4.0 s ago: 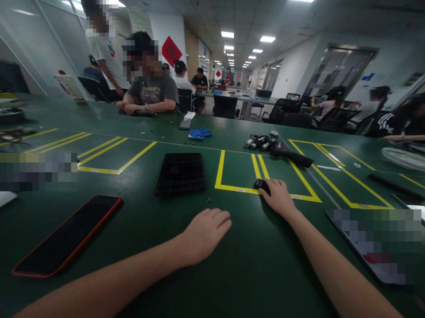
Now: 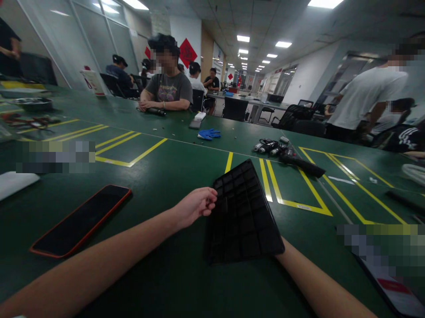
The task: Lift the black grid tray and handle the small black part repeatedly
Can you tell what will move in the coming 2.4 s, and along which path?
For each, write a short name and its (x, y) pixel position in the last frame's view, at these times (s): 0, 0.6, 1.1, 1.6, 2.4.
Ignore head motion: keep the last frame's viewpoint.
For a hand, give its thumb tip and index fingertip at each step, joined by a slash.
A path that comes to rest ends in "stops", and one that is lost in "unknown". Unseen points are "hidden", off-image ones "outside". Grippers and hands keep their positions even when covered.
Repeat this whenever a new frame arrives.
black grid tray: (240, 215) (211, 182) (187, 179) stops
small black bracket: hidden (254, 195) (258, 194) (271, 196) (259, 192)
left hand: (218, 198)/(218, 196) (200, 186)/(202, 176) (192, 166)/(200, 164) (232, 233)/(243, 216) (220, 199)/(221, 202)

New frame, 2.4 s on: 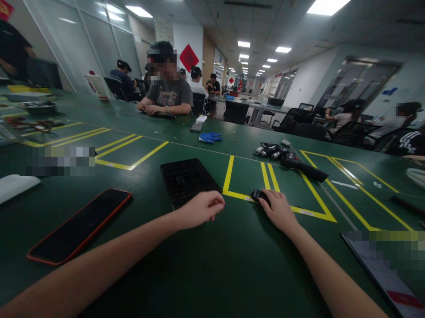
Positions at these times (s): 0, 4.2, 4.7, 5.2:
black grid tray: (189, 181) (241, 220) (240, 220) (229, 197)
left hand: (222, 205)/(223, 207) (226, 207)/(219, 212) (218, 203)/(219, 200) (215, 199)/(213, 188)

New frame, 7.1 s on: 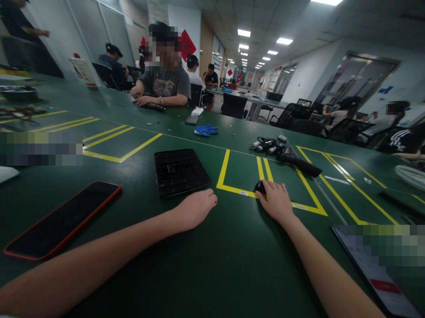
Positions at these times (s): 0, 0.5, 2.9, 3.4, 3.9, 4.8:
black grid tray: (181, 172) (181, 172) (236, 211) (237, 211) (227, 195) (185, 168)
left hand: (215, 204)/(216, 205) (179, 172)/(173, 167) (222, 200)/(216, 204) (211, 191)/(211, 188) (211, 196)/(208, 186) (210, 206)/(226, 197)

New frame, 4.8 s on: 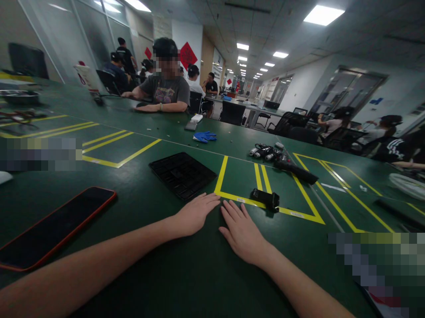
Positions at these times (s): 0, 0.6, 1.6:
left hand: (208, 213)/(223, 205) (223, 237)/(230, 231) (186, 177)/(174, 176)
right hand: (219, 230)/(218, 208) (257, 199)/(260, 189) (257, 198)/(258, 189)

